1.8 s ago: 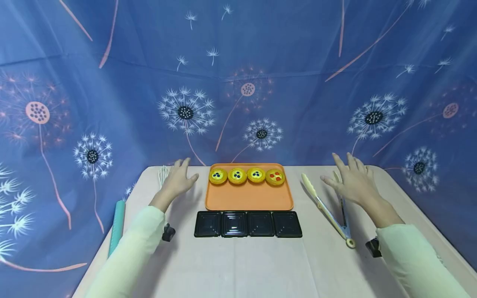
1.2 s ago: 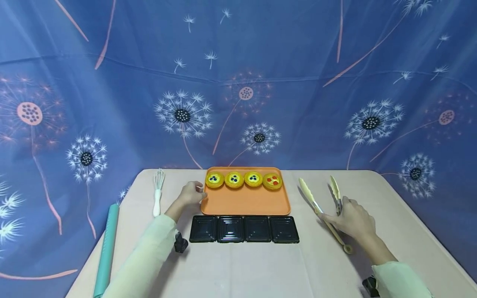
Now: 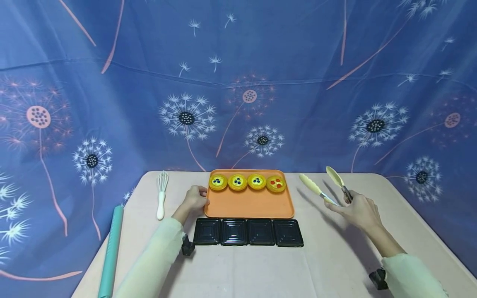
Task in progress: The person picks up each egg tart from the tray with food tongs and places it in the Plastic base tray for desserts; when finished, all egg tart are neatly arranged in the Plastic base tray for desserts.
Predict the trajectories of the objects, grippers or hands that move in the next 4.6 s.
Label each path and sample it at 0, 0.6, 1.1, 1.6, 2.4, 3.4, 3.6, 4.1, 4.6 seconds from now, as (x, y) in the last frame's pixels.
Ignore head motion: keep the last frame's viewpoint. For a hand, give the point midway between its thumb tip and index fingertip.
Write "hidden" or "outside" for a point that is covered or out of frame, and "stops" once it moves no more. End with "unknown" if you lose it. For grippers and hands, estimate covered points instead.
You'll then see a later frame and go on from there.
cream-tipped metal food tongs: (333, 197) (317, 188) (305, 188) (303, 187) (316, 189) (326, 226) (326, 229) (328, 228) (325, 215)
egg tart with red topping: (276, 184) (276, 184) (276, 184) (276, 184) (285, 187) (290, 225) (289, 229) stops
right hand: (344, 206) (322, 188) (309, 188) (309, 189) (322, 190) (331, 226) (331, 228) (333, 225) (329, 213)

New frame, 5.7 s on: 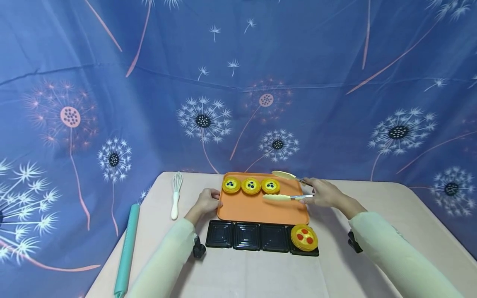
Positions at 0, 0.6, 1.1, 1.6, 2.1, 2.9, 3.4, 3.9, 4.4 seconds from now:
cream-tipped metal food tongs: (303, 192) (298, 191) (300, 187) (308, 188) (313, 206) (312, 226) (312, 227) (312, 223) (303, 197)
egg tart with blueberries: (271, 186) (271, 186) (271, 183) (276, 185) (277, 205) (275, 231) stops
right hand: (308, 190) (303, 190) (306, 187) (314, 188) (317, 207) (315, 226) (315, 228) (316, 220) (307, 196)

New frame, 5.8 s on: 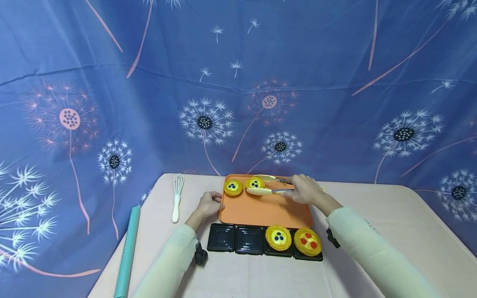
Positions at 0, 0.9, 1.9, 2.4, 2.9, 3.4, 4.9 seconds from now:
cream-tipped metal food tongs: (281, 188) (288, 199) (286, 227) (286, 230) (287, 227) (284, 199) (259, 189)
egg tart with blueberries: (255, 185) (255, 199) (250, 232) (250, 235) stops
right hand: (286, 188) (294, 201) (289, 228) (287, 231) (290, 225) (288, 199) (265, 189)

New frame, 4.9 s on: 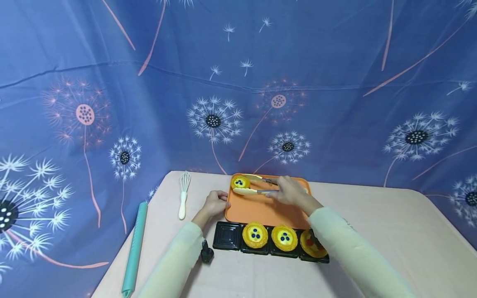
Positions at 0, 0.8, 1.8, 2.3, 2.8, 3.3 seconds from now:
cream-tipped metal food tongs: (266, 189) (277, 192) (263, 222) (260, 225) (270, 222) (328, 209)
egg tart with blueberries: (240, 183) (245, 191) (228, 228) (227, 232) stops
right hand: (271, 189) (283, 193) (266, 224) (263, 227) (274, 221) (334, 208)

